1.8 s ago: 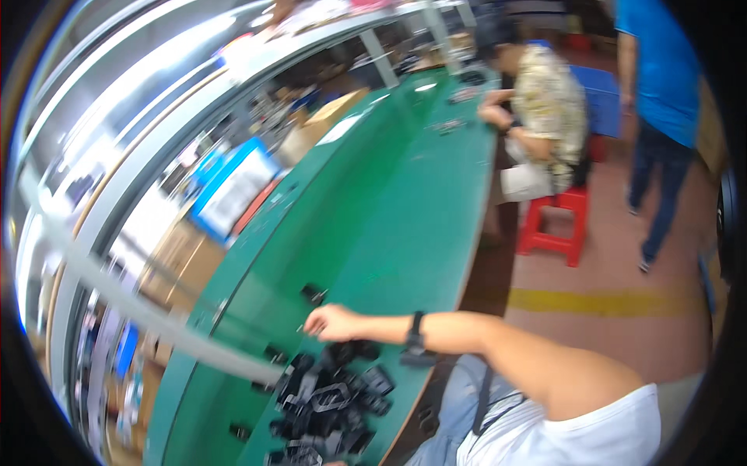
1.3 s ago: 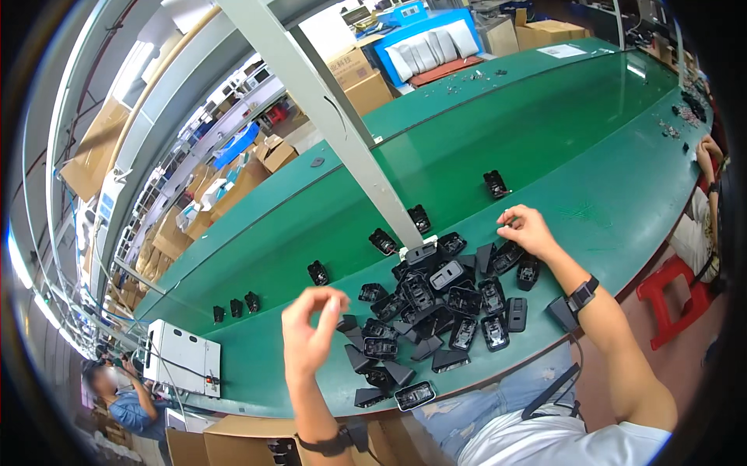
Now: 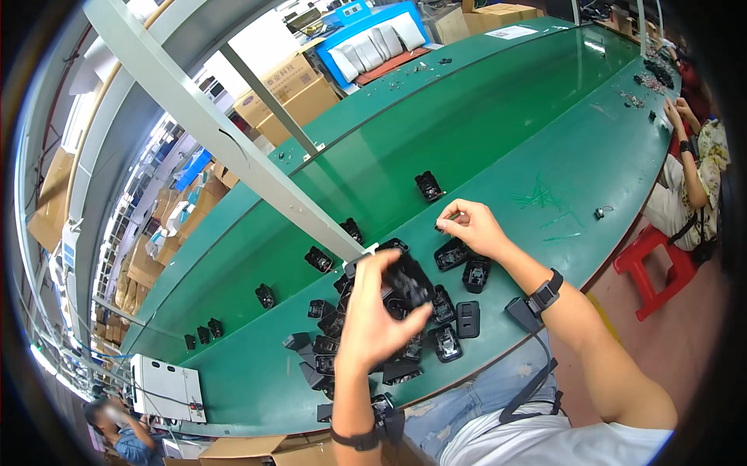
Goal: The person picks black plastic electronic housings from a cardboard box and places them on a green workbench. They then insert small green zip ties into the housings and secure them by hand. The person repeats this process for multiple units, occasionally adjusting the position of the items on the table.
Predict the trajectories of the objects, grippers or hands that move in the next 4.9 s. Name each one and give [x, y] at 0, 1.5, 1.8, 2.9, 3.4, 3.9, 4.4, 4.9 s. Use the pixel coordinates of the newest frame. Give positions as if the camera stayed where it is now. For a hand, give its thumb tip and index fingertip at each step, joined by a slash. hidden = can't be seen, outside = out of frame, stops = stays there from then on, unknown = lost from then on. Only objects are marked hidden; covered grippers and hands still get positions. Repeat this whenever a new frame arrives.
black plastic housing: [405, 283] [460, 354] [462, 358] [464, 368] [465, 369] [470, 373] [477, 368] [480, 373]
left hand: [427, 307]/[395, 255] [483, 375]/[446, 335] [481, 379]/[448, 335] [475, 387]/[454, 340] [479, 389]/[450, 343] [496, 397]/[461, 347] [505, 387]/[471, 333] [488, 383]/[472, 356]
right hand: [440, 222]/[443, 222] [473, 365]/[482, 360] [471, 371]/[471, 364] [474, 380]/[472, 376] [472, 382]/[470, 374] [480, 387]/[479, 383] [491, 400]/[483, 379] [502, 364]/[488, 368]

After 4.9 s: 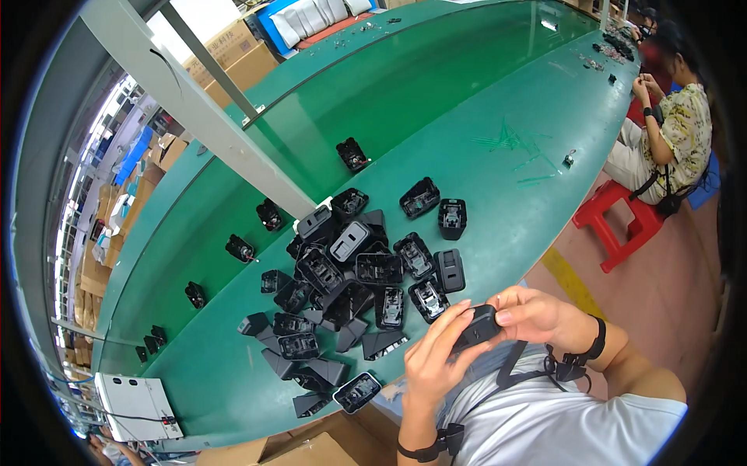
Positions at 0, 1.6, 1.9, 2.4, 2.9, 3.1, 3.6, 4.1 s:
black plastic housing: [475, 329] [390, 121] [380, 137] [346, 163] stops
black plastic housing: [358, 393] [364, 390] [394, 404] [364, 411] [364, 411] [364, 411] hidden hidden
left hand: [487, 339]/[465, 310] [360, 387]/[344, 378] [365, 386]/[348, 382] [389, 397]/[371, 397] [424, 407]/[423, 406] [420, 394]/[419, 395] [369, 354]/[368, 359] [363, 352]/[362, 358]
right hand: [499, 315]/[483, 322] [394, 147]/[390, 134] [394, 154]/[386, 141] [508, 242]/[500, 239] [506, 207]/[502, 207] [521, 201]/[520, 202] [571, 193]/[574, 174] [590, 202]/[591, 180]

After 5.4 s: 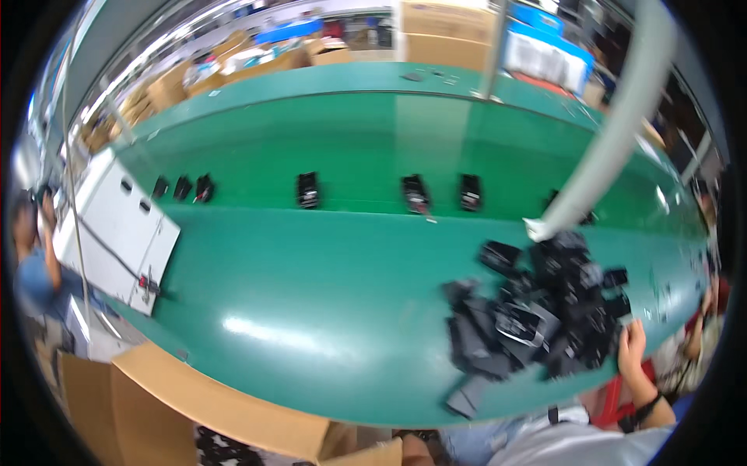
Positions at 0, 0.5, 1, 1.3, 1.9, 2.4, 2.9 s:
black plastic housing: hidden [389, 420] [524, 439] [596, 407] [620, 272] [604, 261] [604, 254]
small black wired component: [659, 310] [659, 310] [656, 296] [654, 286] [648, 260] [631, 248] [634, 251]
left hand: [384, 382]/[375, 385] [410, 421]/[396, 419] [564, 434]/[557, 425] [621, 397]/[619, 390] [641, 289]/[631, 248] [614, 255]/[611, 234] [614, 269]/[628, 239]
right hand: [626, 328]/[628, 331] [604, 334]/[604, 334] [649, 311]/[663, 294] [645, 296]/[654, 284] [644, 265]/[643, 259] [626, 254]/[624, 244] [626, 257]/[624, 251]

